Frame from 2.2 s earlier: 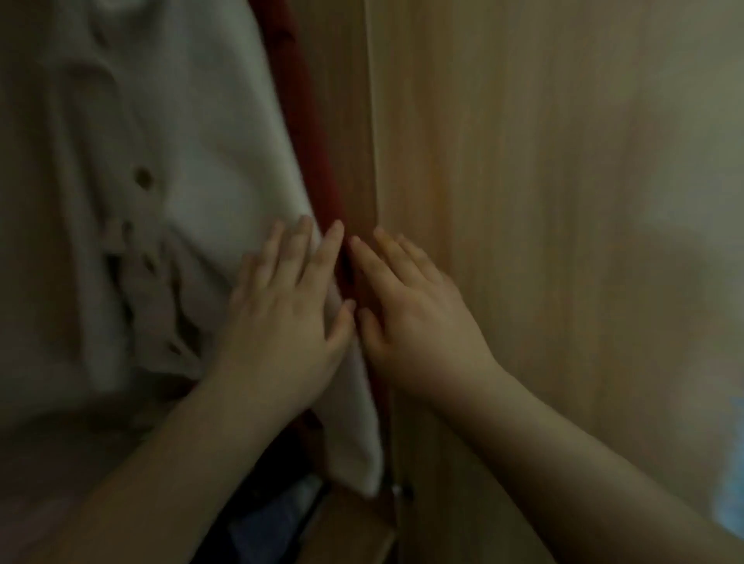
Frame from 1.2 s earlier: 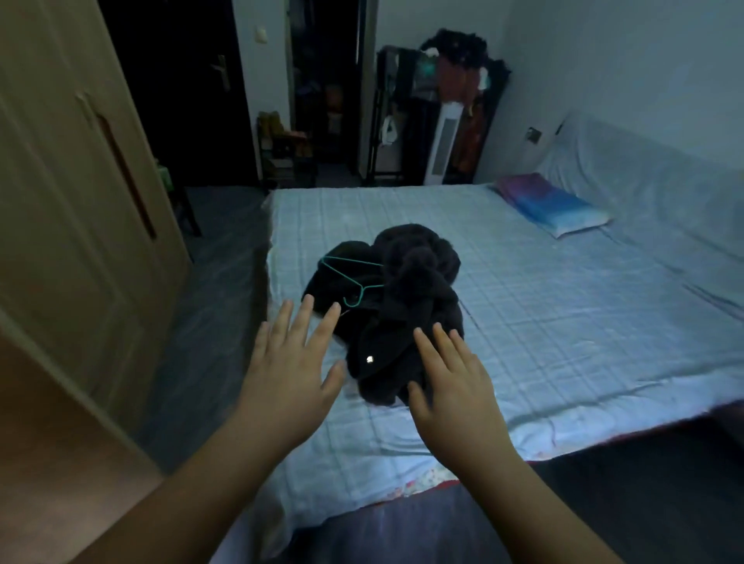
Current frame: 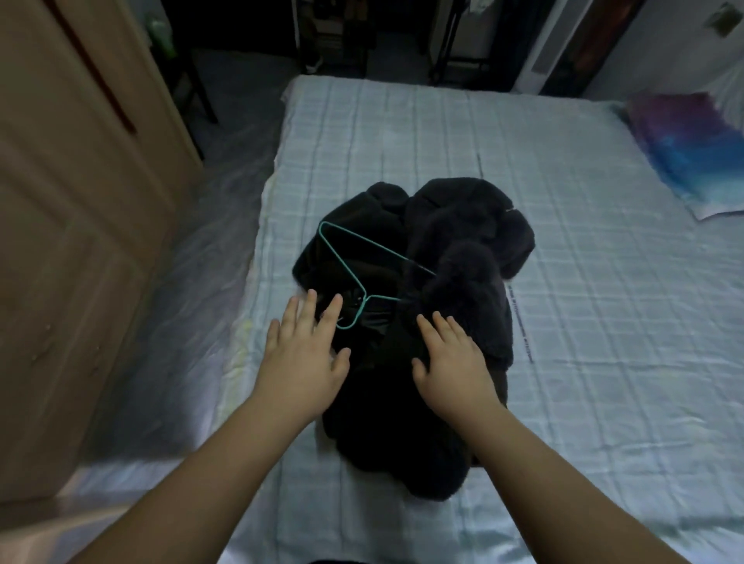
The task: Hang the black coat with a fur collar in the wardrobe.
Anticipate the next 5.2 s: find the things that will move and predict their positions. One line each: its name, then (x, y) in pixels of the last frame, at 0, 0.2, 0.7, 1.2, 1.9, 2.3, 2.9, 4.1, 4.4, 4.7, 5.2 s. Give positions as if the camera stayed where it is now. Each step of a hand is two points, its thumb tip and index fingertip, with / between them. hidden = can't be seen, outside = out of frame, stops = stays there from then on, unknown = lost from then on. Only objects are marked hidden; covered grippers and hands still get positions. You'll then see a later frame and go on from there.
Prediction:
black coat with fur collar: (453, 297) (453, 297) (465, 300) (468, 317) (467, 329) (474, 335) (482, 298) (428, 315) (486, 309) (496, 313) (467, 256)
green wire hanger: (370, 270) (370, 270) (387, 275) (462, 254) (568, 255) (584, 196) outside (468, 72) (509, 105) (497, 172) outside
left hand: (348, 344)/(335, 290) (371, 338)/(355, 290) (407, 353)/(390, 311) (480, 350)/(456, 315) (509, 346)/(505, 294) (572, 267)/(584, 227) outside (508, 128)/(506, 43) (678, 156)/(574, 87) (437, 156)/(603, 113) (693, 17)/outside
right hand: (416, 353)/(424, 308) (413, 325)/(413, 286) (454, 326)/(450, 309) (466, 354)/(469, 336) (541, 392)/(518, 328) (659, 346)/(652, 321) (660, 283)/(685, 241) unknown

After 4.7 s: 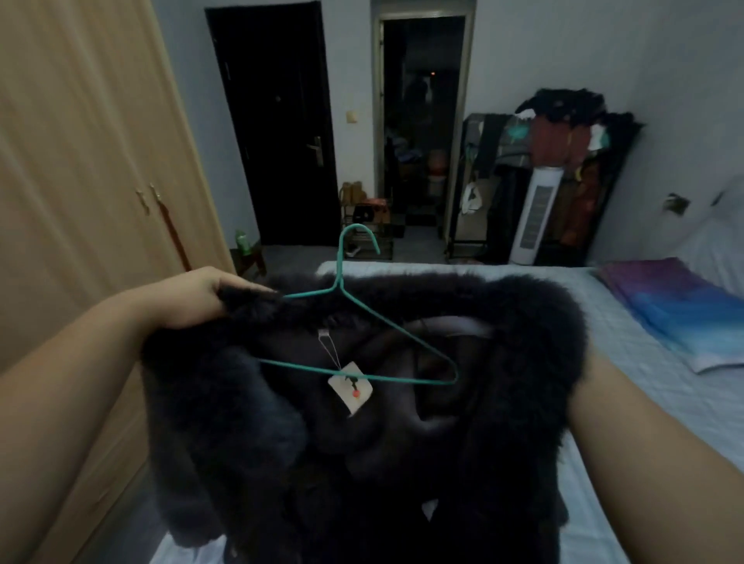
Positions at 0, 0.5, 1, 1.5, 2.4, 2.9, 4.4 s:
black coat with fur collar: (372, 436) (358, 393) (375, 365) (400, 376) (421, 334) (407, 272) (384, 283)
green wire hanger: (346, 326) (383, 238) (412, 199) (400, 183) (474, 130) outside (425, 70)
left hand: (232, 319)/(273, 301) (302, 268)/(311, 235) (297, 227)/(311, 195) (253, 212)/(275, 202) (370, 198)/(389, 139) (327, 4)/outside (299, 113)/(323, 101)

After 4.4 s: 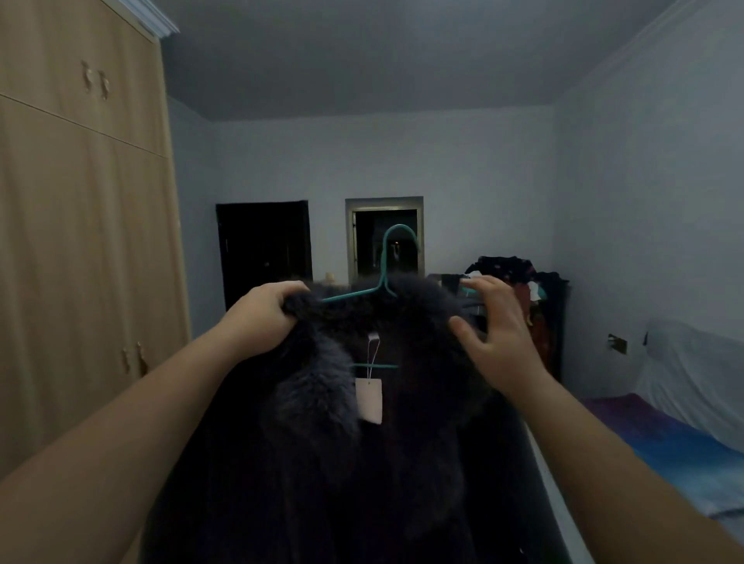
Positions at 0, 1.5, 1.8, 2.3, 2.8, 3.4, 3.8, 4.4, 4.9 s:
black coat with fur collar: (360, 442) (412, 402) (412, 419) (399, 428) (385, 443) (387, 462) (390, 468) (366, 481) (290, 507)
green wire hanger: (381, 291) (420, 253) (432, 271) (400, 244) (380, 298) (373, 301) (383, 265) (371, 273) (270, 291)
left hand: (298, 314)/(315, 307) (318, 304)/(320, 269) (318, 303)/(340, 301) (352, 311)/(357, 317) (318, 319)/(320, 331) (319, 346)/(328, 326) (330, 354)/(321, 336) (309, 356)/(294, 341) (205, 404)/(231, 380)
right hand: (455, 318)/(462, 285) (486, 300)/(468, 279) (497, 323)/(472, 300) (446, 320)/(437, 317) (448, 349)/(434, 313) (469, 339)/(457, 337) (445, 324)/(438, 292) (385, 366)/(380, 338) (317, 377)/(294, 344)

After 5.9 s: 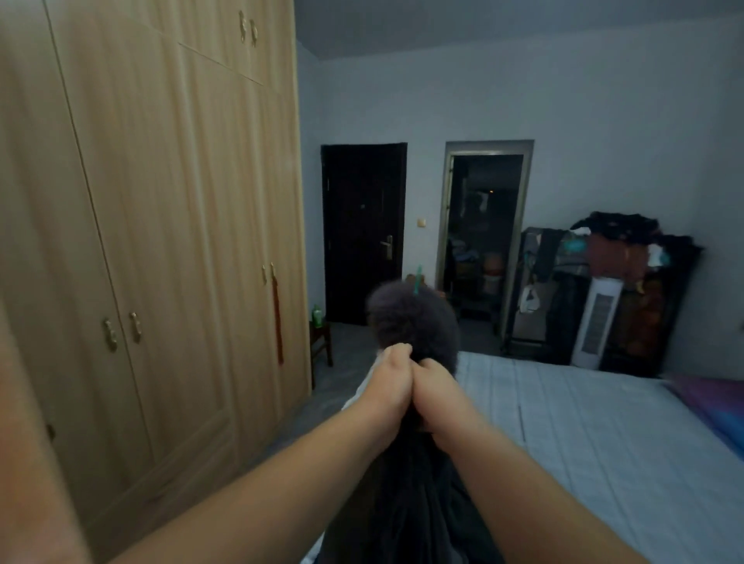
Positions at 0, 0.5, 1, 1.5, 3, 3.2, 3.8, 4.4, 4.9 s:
black coat with fur collar: (413, 448) (430, 465) (416, 438) (176, 420) outside outside outside outside outside
green wire hanger: (418, 280) (397, 291) (337, 295) (43, 168) outside outside outside outside outside
left hand: (406, 338)/(417, 354) (406, 397)/(436, 367) (254, 403)/(252, 351) outside outside outside outside outside outside
right hand: (393, 357)/(392, 369) (424, 379)/(418, 377) (355, 371)/(377, 377) (166, 323)/(195, 334) outside outside outside outside outside

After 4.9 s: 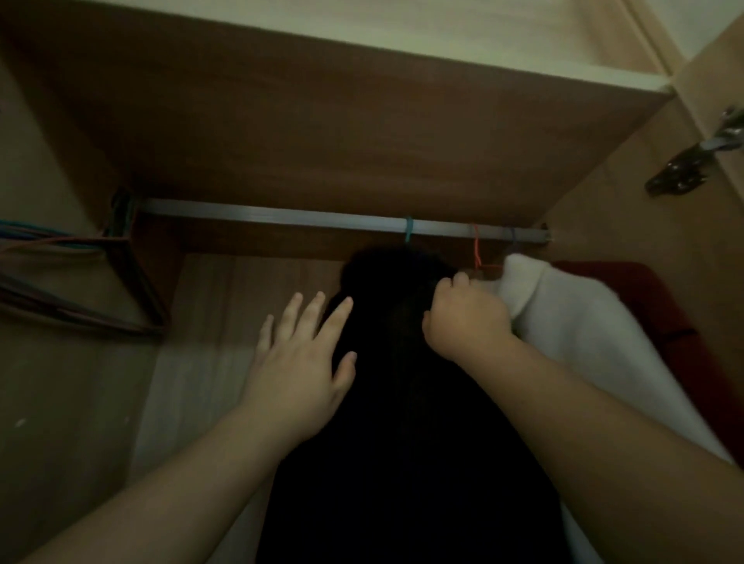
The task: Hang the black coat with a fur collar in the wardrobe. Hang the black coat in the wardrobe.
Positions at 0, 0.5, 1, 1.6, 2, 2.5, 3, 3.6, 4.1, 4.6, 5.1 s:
black coat with fur collar: (407, 419) (447, 503) (447, 503) hidden hidden hidden hidden hidden hidden hidden hidden
left hand: (354, 348)/(346, 291) (465, 555)/(447, 452) unknown
right hand: (428, 310)/(443, 292) outside/(503, 476) unknown

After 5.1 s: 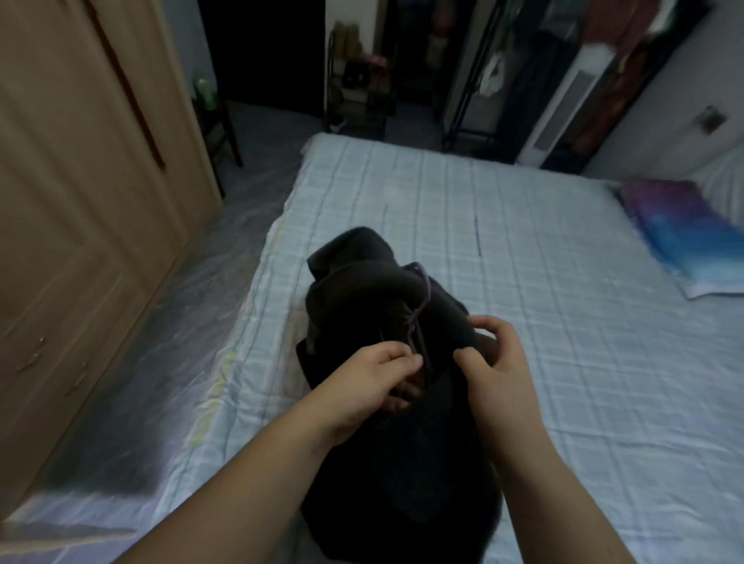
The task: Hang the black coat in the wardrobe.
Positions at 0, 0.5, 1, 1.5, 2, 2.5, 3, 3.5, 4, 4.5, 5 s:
black coat with gold buttons: (401, 413) (510, 425) (538, 415) (490, 433) (490, 427) (490, 406) (582, 337) outside (671, 214) (684, 155) (657, 129)
purple hanger: (415, 314) (537, 261) (584, 187) (508, 234) (504, 223) (545, 234) outside outside outside hidden outside
left hand: (419, 360)/(421, 371) (618, 356)/(606, 363) (643, 307)/(689, 315) (552, 334)/(563, 318) (532, 343)/(554, 319) (485, 275)/(532, 250) (574, 179)/(695, 42) outside unknown
right hand: (456, 353)/(460, 326) (660, 344)/(618, 294) (739, 306)/(742, 228) (628, 429)/(595, 382) (617, 358)/(604, 293) (598, 329)/(614, 272) outside unknown

